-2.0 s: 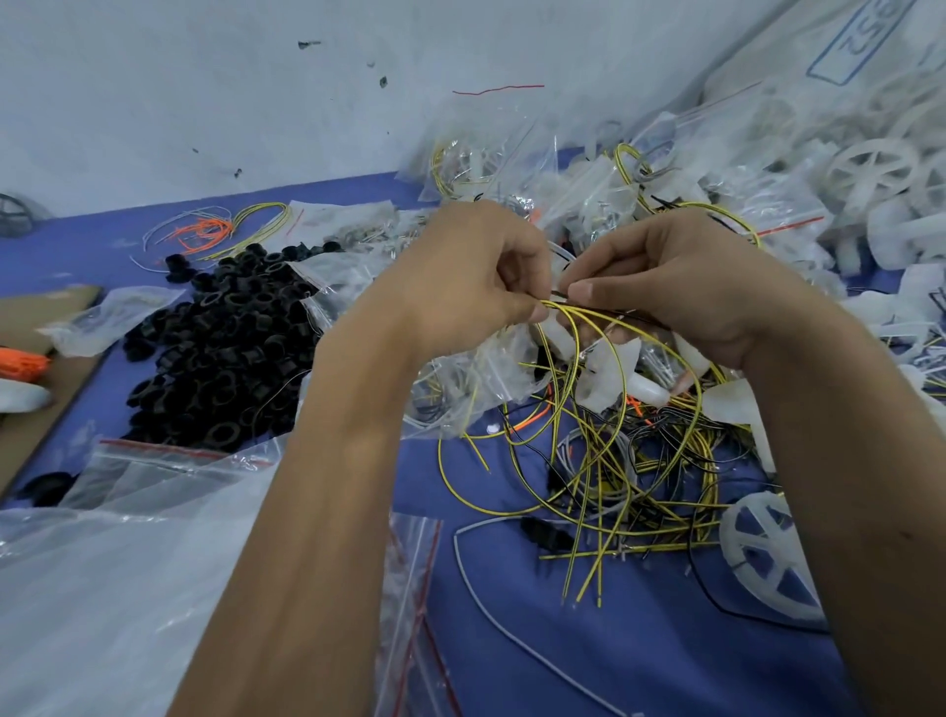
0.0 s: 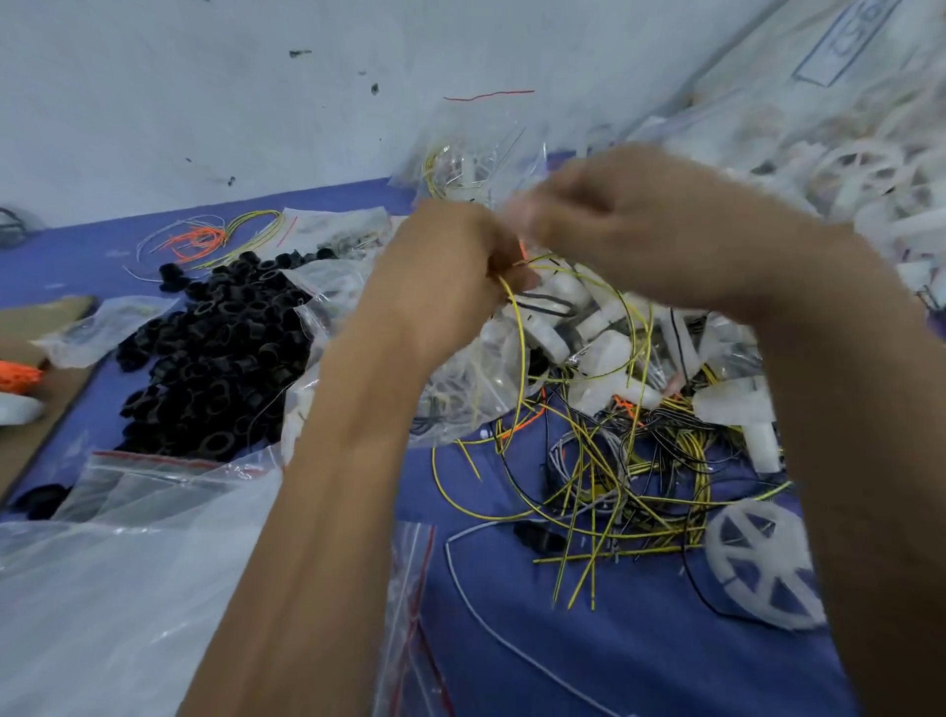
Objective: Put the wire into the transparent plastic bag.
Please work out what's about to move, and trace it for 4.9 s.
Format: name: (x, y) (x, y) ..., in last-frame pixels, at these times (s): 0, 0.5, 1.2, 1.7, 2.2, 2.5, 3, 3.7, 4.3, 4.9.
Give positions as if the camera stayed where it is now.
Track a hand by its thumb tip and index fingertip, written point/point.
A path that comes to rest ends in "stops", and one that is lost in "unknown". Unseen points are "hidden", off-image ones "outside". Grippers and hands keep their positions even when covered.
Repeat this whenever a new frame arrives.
transparent zip bag: (466, 387) (466, 387) (466, 387) (466, 387) (467, 383) (437, 367) (439, 363) (425, 367) (425, 359) (442, 361)
bunch of yellow wires: hidden (534, 267) (535, 130) (519, 123) (505, 170) (497, 196) (506, 284) (492, 220) (465, 254) (445, 335)

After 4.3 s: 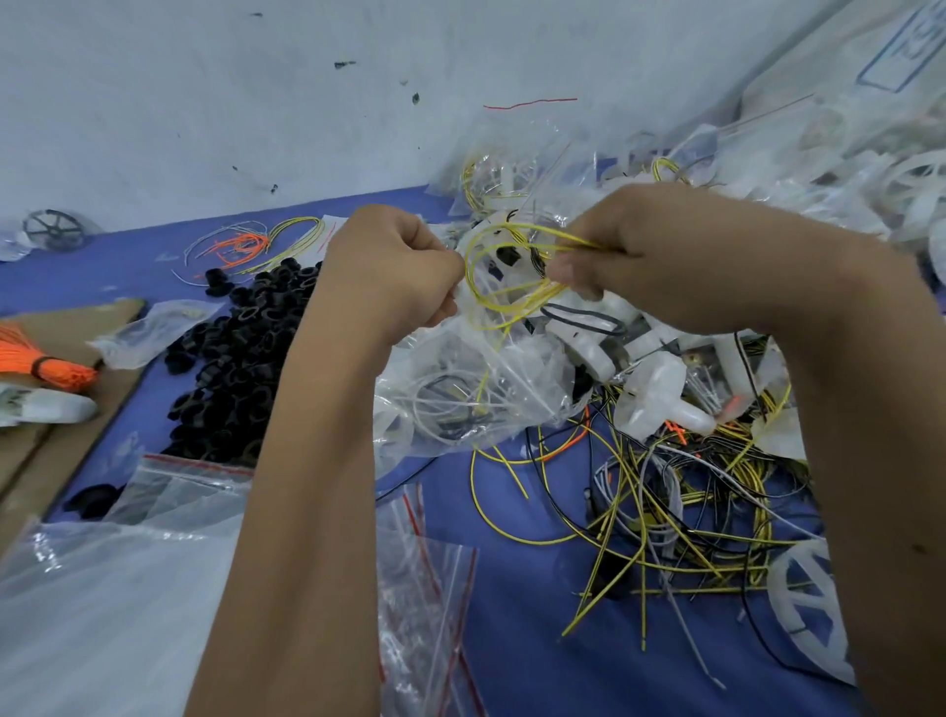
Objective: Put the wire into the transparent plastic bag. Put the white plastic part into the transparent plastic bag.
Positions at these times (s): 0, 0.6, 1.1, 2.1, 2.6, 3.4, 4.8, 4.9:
transparent zip bag: (473, 377) (500, 383) (470, 382) (473, 370) (483, 388) (475, 359) (485, 368) (487, 370)
bunch of yellow wires: (517, 269) (496, 354) (455, 388) (495, 360) (465, 411) (498, 373) (469, 397) (467, 399)
left hand: (438, 272)/(442, 282) (499, 239)/(513, 247) (521, 265)/(516, 277) (483, 244)/(481, 251) (534, 257)/(527, 272) (455, 230)/(467, 234) (530, 235)/(525, 251) (532, 235)/(528, 252)
right hand: (546, 264)/(608, 292) (533, 334)/(557, 337) (513, 378)/(532, 381) (519, 283)/(531, 295) (495, 389)/(532, 387) (510, 317)/(551, 340) unknown

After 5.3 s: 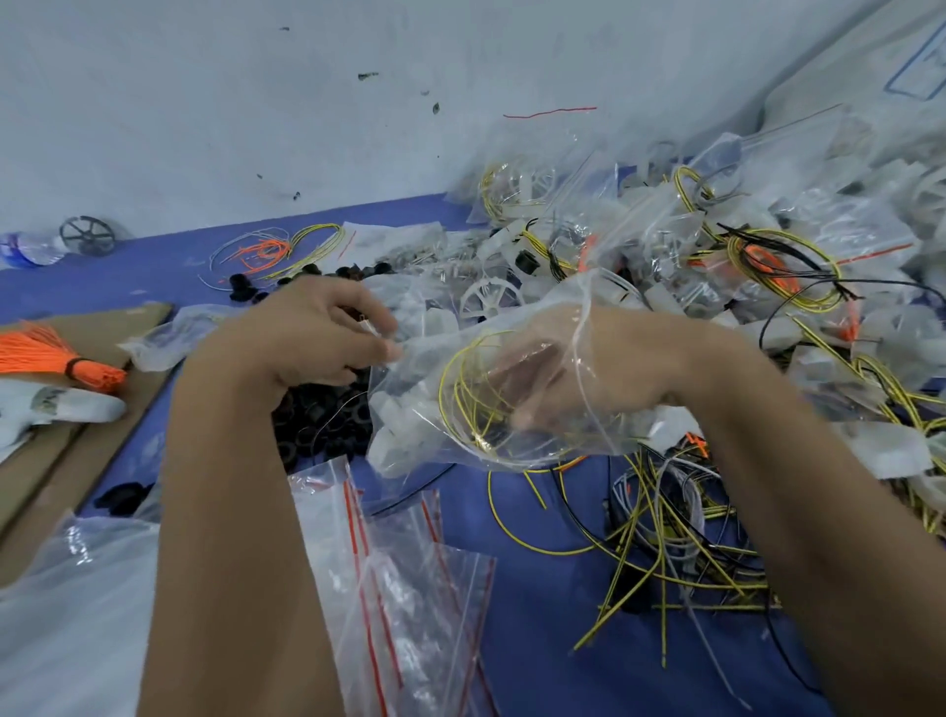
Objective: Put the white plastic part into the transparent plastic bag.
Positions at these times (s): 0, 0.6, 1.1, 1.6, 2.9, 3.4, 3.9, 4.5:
transparent zip bag: (488, 384) (485, 412) (495, 390) (489, 395) (529, 387) (533, 411) (499, 387) (482, 308)
bunch of yellow wires: (480, 396) (481, 415) (495, 384) (511, 388) (518, 397) (526, 418) (514, 388) (485, 308)
small black ring: hidden hidden hidden hidden hidden (626, 271) (532, 379) (500, 340)
left hand: (395, 354)/(389, 338) (425, 465)/(441, 376) (458, 432)/(453, 407) (443, 352)/(429, 389) (544, 251)/(516, 252) (557, 326)/(612, 343) (527, 303)/(528, 288) (417, 212)/(409, 208)
right hand: (529, 416)/(593, 439) (529, 427)/(554, 438) (558, 374)/(538, 400) (575, 330)/(549, 349) (538, 277)/(526, 237) (616, 250)/(613, 267) (553, 388)/(535, 372) (634, 94)/(549, 185)

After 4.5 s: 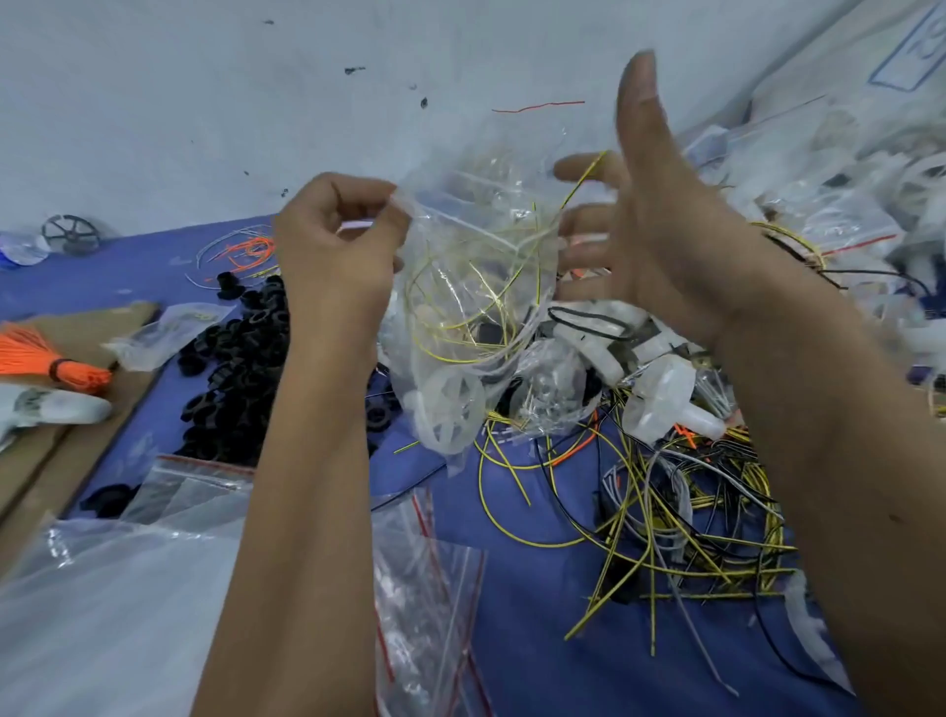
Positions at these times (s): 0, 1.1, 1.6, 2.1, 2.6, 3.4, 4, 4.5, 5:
transparent zip bag: (470, 303) (414, 326) (448, 337) (486, 386) (485, 360) (441, 315) (522, 321) (541, 334) (524, 354)
bunch of yellow wires: (473, 303) (412, 318) (439, 359) (479, 395) (470, 379) (441, 342) (504, 355) (526, 349) (516, 406)
small black ring: (488, 334) hidden hidden (475, 398) (474, 397) hidden hidden hidden hidden
small clear packet of parts: (550, 384) (532, 397) (590, 255) (636, 179) (592, 291) (441, 308) (514, 277) (536, 297) (517, 346)
left hand: (402, 206)/(394, 203) (349, 213)/(365, 174) (388, 248)/(423, 222) (499, 332)/(523, 325) (496, 267)/(505, 262) (369, 210)/(386, 187) (371, 164)/(423, 219) (525, 300)/(528, 340) (520, 290)/(502, 216)
right hand: (615, 85)/(535, 178) (546, 414)/(509, 366) (615, 191)/(627, 236) (652, 194)/(617, 141) (577, 289)/(586, 267) (565, 160)/(562, 256) (570, 211)/(545, 204) (577, 237)/(574, 236) (585, 261)/(568, 239)

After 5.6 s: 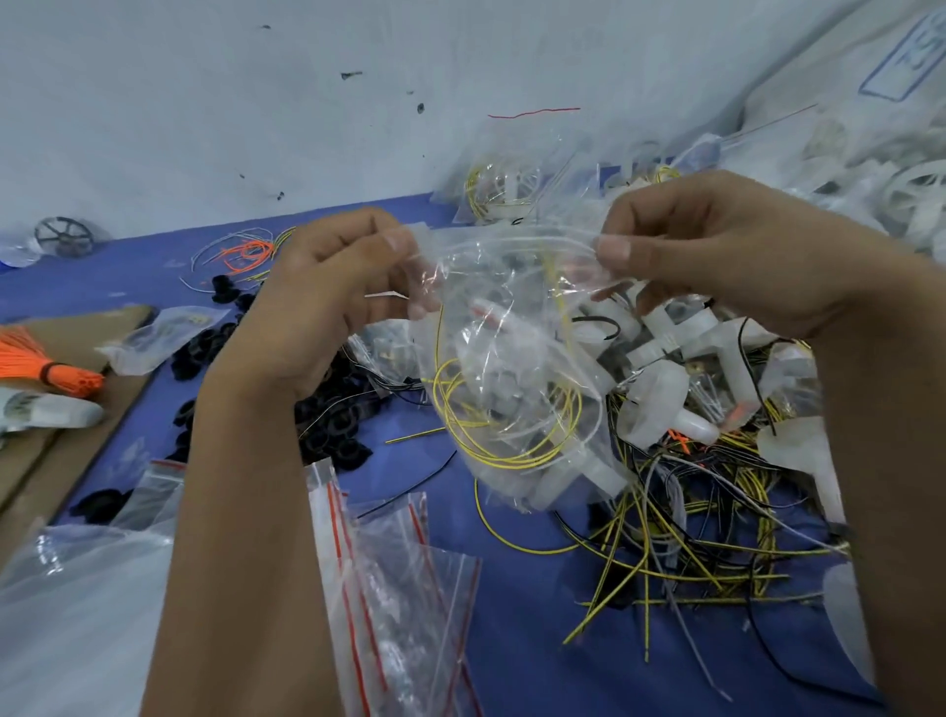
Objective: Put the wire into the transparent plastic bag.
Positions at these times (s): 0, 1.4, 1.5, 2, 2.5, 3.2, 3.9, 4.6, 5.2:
transparent zip bag: (514, 362) (532, 369) (538, 354) (528, 352) (503, 369) (522, 388) (520, 390) stops
bunch of yellow wires: (506, 417) (509, 413) (513, 405) (513, 396) (493, 405) (503, 408) stops
small clear packet of parts: (503, 352) (510, 368) (513, 365) (510, 359) (485, 369) (499, 373) (498, 375) (505, 374) (507, 375)
left hand: (407, 244)/(411, 269) (546, 270)/(515, 323) (507, 256)/(498, 286) (423, 256)/(438, 264) (417, 245)/(411, 242) (527, 262)/(527, 267) (513, 256)/(517, 267) (514, 272)/(516, 278) (508, 279)/(512, 286)
right hand: (595, 259)/(614, 282) (581, 192)/(580, 210) (596, 188)/(595, 200) (586, 216)/(581, 248) (549, 253)/(551, 269) (542, 250)/(541, 257) (531, 252)/(532, 258) (531, 264)/(534, 271) (533, 272)/(531, 276)

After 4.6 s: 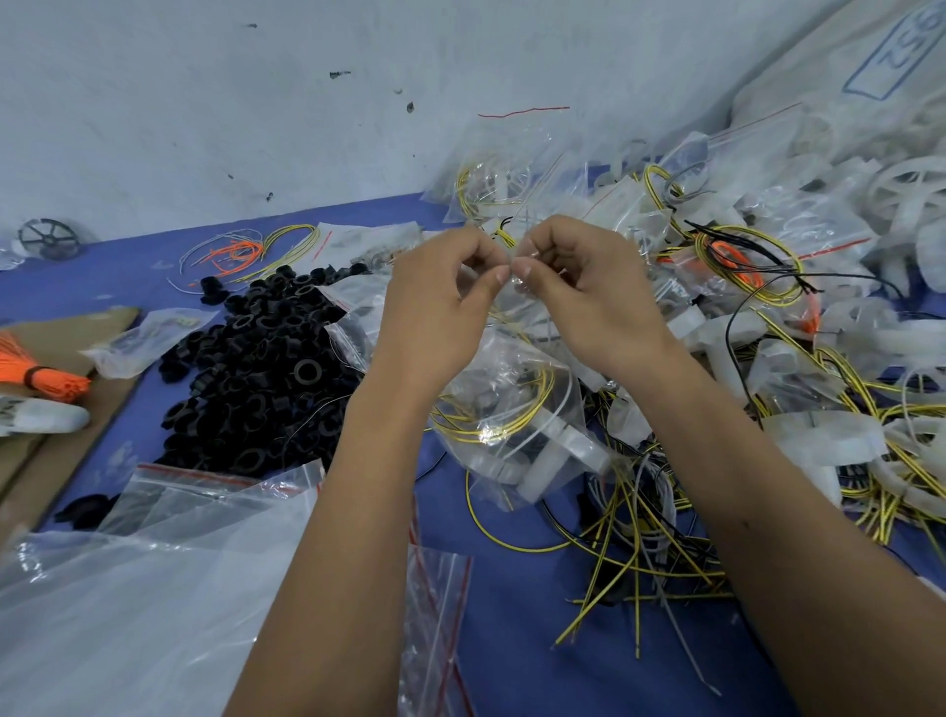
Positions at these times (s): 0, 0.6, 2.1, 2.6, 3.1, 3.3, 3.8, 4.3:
left hand: (503, 271)/(505, 277) (498, 278)/(501, 285) (475, 287)/(475, 294) (475, 307)/(455, 291) (473, 285)/(447, 285) (469, 279)/(453, 283) (462, 256)/(465, 259) (488, 264)/(481, 271)
right hand: (520, 263)/(523, 270) (522, 270)/(520, 275) (517, 274)/(515, 278) (521, 266)/(519, 272) (530, 259)/(524, 266) (533, 255)/(525, 258) (520, 262)/(524, 247) (517, 264)/(508, 259)

